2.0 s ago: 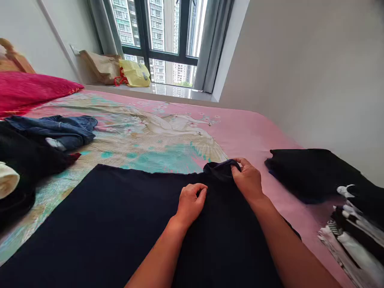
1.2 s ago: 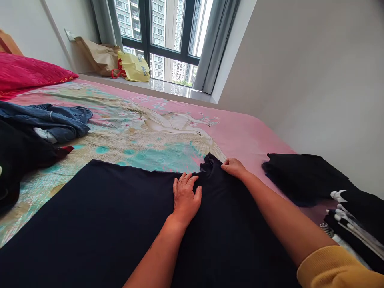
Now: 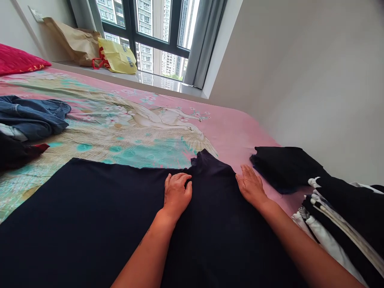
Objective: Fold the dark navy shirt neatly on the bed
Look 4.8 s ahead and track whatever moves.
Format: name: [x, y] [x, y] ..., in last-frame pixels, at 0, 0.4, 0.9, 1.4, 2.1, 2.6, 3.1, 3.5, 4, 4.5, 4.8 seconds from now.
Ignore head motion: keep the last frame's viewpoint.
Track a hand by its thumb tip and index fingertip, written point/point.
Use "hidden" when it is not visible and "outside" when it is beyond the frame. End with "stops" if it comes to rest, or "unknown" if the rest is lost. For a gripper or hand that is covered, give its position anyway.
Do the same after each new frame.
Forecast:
dark navy shirt: [141, 224] [140, 224] [136, 226] [160, 233] [149, 257] outside outside outside outside outside outside
left hand: [190, 181]/[193, 177] [190, 180]/[193, 177] [189, 183]/[190, 176] [134, 173]/[142, 163] [44, 179]/[59, 181] outside outside outside [200, 280]/[208, 264] outside outside
right hand: [234, 178]/[235, 168] [233, 184]/[233, 172] [203, 166]/[202, 156] [200, 163]/[205, 154] [211, 166]/[211, 162] outside/[245, 268] outside outside outside outside [210, 284]/outside

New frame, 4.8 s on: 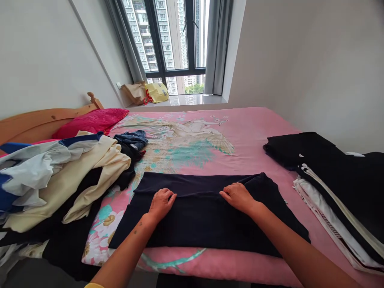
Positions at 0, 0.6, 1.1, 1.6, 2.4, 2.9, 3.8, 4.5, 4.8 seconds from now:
dark navy shirt: [203, 210] [207, 212] [207, 215] [198, 207] [209, 202] [200, 199] [201, 204] stops
left hand: [176, 194]/[176, 196] [166, 189]/[166, 182] [164, 183]/[164, 177] unknown
right hand: [220, 191]/[224, 197] [208, 190]/[206, 183] [204, 186]/[204, 178] [245, 175]/[241, 173] [265, 221]/[255, 207] [253, 189]/[247, 182] [276, 174]/[272, 179] [265, 182]/[266, 186] [267, 181]/[268, 186]

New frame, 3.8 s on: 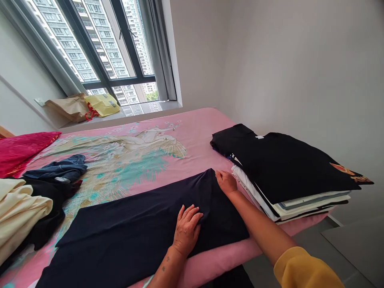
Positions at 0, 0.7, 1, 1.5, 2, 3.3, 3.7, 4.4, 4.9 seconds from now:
dark navy shirt: [145, 232] [144, 235] [148, 230] [150, 227] [152, 229] [138, 241] [137, 244] [140, 243] [139, 239]
left hand: [195, 223]/[203, 215] [186, 209]/[189, 200] [183, 186]/[191, 183] [194, 192]/[193, 180] [196, 194]/[191, 179] [183, 227]/[188, 213] [177, 211]/[183, 205] [202, 235]/[200, 216] [199, 213]/[202, 208]
right hand: [215, 172]/[216, 177] [210, 181]/[212, 185] [211, 180]/[213, 185] [207, 178]/[204, 175] [207, 178]/[212, 169] [211, 223]/[203, 221] [207, 200]/[206, 206] [207, 223]/[205, 226] [218, 191]/[210, 186]

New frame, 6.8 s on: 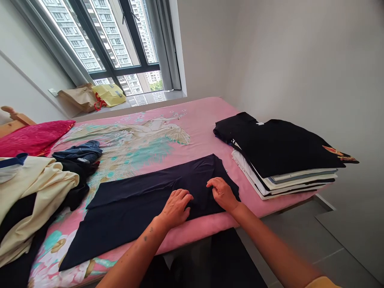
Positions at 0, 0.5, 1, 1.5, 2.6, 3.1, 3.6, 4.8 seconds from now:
dark navy shirt: [153, 205] [151, 206] [149, 206] [152, 204] [163, 206] stops
left hand: [185, 207]/[193, 200] [200, 200]/[203, 199] [201, 205]/[205, 205] [196, 195]/[200, 194] [160, 204]/[161, 191] [172, 200]/[174, 188] [155, 202]/[157, 194] [73, 249]/[78, 234]
right hand: [216, 189]/[207, 188] [218, 179]/[211, 176] [206, 168]/[204, 166] [194, 174]/[197, 166] [194, 192]/[200, 177] stops

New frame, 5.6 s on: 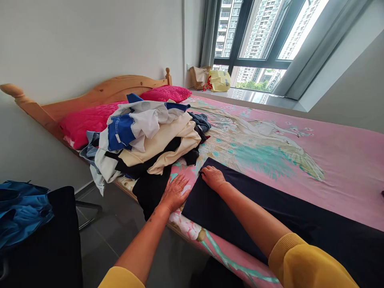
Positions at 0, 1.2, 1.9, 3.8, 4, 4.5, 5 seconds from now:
dark navy shirt: [276, 224] [281, 228] [283, 230] [273, 220] [285, 223] [281, 222] [286, 225]
left hand: [190, 190]/[190, 180] [190, 190]/[189, 179] [190, 179]/[190, 174] unknown
right hand: [203, 174]/[203, 173] [202, 179]/[203, 180] [284, 217]/[278, 210] outside outside outside outside

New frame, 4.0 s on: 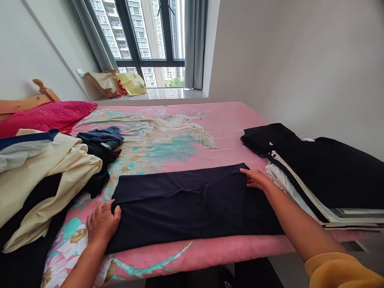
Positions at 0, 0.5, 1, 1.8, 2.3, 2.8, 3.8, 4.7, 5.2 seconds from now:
dark navy shirt: [189, 205] [188, 205] [190, 206] [187, 207] [190, 209] [195, 213] [182, 210] [200, 205] [214, 204]
left hand: [117, 205]/[112, 200] [117, 206]/[112, 200] [117, 206]/[113, 200] [202, 191]/[204, 188] [200, 198]/[199, 189] [123, 202]/[122, 194] [100, 227]/[111, 226] [139, 196]/[152, 188] [183, 205]/[179, 193]

